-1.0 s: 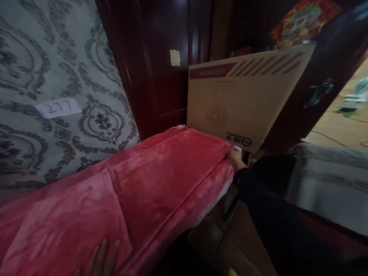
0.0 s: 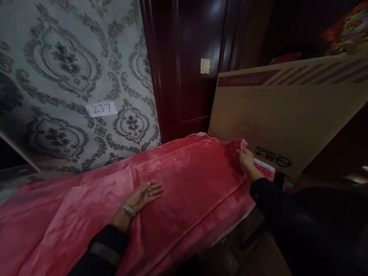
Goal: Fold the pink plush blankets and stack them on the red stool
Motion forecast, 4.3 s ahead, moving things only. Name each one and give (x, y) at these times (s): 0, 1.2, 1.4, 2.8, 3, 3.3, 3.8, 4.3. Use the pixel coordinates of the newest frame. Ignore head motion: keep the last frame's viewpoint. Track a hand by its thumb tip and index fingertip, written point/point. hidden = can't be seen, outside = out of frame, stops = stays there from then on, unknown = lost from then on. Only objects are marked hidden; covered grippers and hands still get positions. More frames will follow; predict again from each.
pink plush blanket: (164, 195) (156, 209) (156, 208) (152, 202) stops
left hand: (151, 180)/(156, 180) (166, 169)/(162, 159) (163, 169)/(161, 158) (154, 166)/(152, 161) (154, 164)/(151, 158) (179, 174)/(173, 161) (178, 179)/(172, 166) (170, 182)/(164, 168)
right hand: (234, 143)/(234, 144) (195, 208)/(185, 198) (191, 210)/(181, 201) (183, 225)/(172, 216) (187, 223)/(179, 206) (199, 181)/(201, 166) (200, 186)/(202, 173) (170, 174)/(165, 167)

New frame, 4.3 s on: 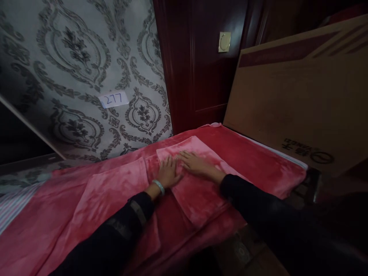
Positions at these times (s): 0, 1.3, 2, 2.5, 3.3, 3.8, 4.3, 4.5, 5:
pink plush blanket: (167, 192) (167, 192) (167, 192) (167, 192) (167, 192) (167, 192) (159, 202) (159, 197) (159, 195)
left hand: (182, 173)/(176, 159) (172, 167)/(169, 160) (205, 212)/(202, 198) (201, 212)/(204, 198) outside/(131, 252) (139, 265)/(147, 242) (137, 260)/(148, 236) (141, 254)/(149, 236) (148, 247)/(155, 232)
right hand: (182, 165)/(177, 157) (206, 143)/(207, 139) (223, 170)/(220, 161) (214, 192)/(208, 181) (156, 209)/(154, 193) (149, 210)/(149, 190) (143, 187)/(142, 176) (144, 180)/(144, 170) (146, 176)/(144, 164)

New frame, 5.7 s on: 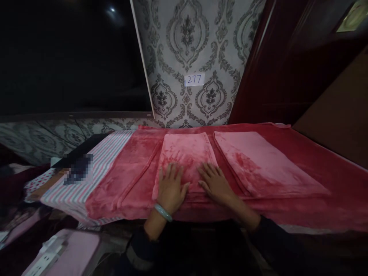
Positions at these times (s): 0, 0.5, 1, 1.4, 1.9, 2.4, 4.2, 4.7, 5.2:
pink plush blanket: (217, 163) (217, 163) (217, 163) (219, 165) (213, 166) (224, 154) (246, 154) (203, 165) (202, 168)
left hand: (186, 184)/(183, 170) (182, 188)/(176, 172) (161, 176)/(156, 168) (162, 174)/(162, 171) (166, 157)/(167, 158) (224, 103)/(221, 106) unknown
right hand: (199, 181)/(197, 168) (200, 182)/(198, 171) (208, 194)/(206, 178) (208, 195)/(209, 178) (203, 196)/(203, 179) (232, 180)/(229, 163) (312, 168)/(313, 170) (263, 186)/(255, 176) (247, 143)/(245, 146)

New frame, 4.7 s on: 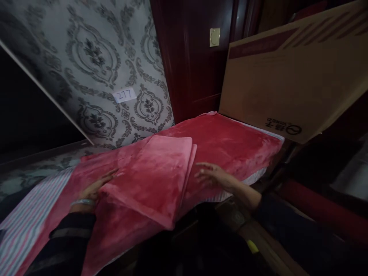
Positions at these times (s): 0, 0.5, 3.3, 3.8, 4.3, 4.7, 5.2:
pink plush blanket: (158, 175) (159, 178) (150, 180) (147, 180) (144, 180) stops
right hand: (197, 174)/(194, 167) (186, 141)/(187, 143) (167, 150)/(168, 140) unknown

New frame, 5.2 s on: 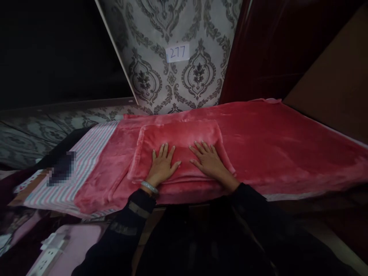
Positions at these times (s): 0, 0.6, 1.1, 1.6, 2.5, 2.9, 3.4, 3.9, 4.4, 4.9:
left hand: (179, 162)/(174, 148) (191, 179)/(190, 162) (179, 128)/(182, 117) (184, 136)/(188, 131) (212, 130)/(216, 128) (212, 134)/(217, 130) (202, 138)/(206, 130) (159, 138)/(164, 133) (160, 139)/(166, 134) (171, 127)/(179, 127)
right hand: (190, 161)/(189, 149) (200, 179)/(197, 164) (177, 151)/(172, 139) (175, 160)/(169, 149) (195, 151)/(189, 140) (204, 177)/(192, 161) (208, 190)/(195, 169) (145, 172)/(136, 159) (147, 199)/(133, 185) (163, 156)/(155, 146)

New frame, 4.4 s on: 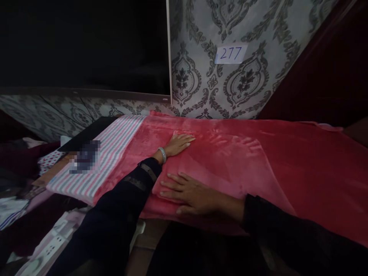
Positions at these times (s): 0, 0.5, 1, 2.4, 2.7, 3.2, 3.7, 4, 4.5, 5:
left hand: (190, 144)/(196, 139) (208, 135)/(214, 135) (209, 142)/(215, 139) (242, 145)/(246, 141) (253, 145)/(256, 145) (252, 149)/(257, 146) (213, 139)/(217, 136) (188, 143)/(193, 140) (187, 148)/(192, 143) (180, 172)/(182, 154)
right hand: (174, 217)/(159, 195) (199, 169)/(188, 154) (200, 191)/(186, 174) (259, 195)/(238, 177) (240, 166)/(231, 152) (263, 223)/(245, 196) (244, 200)/(227, 177) (177, 179)/(168, 165) (173, 226)/(159, 202) (263, 219)/(261, 193)

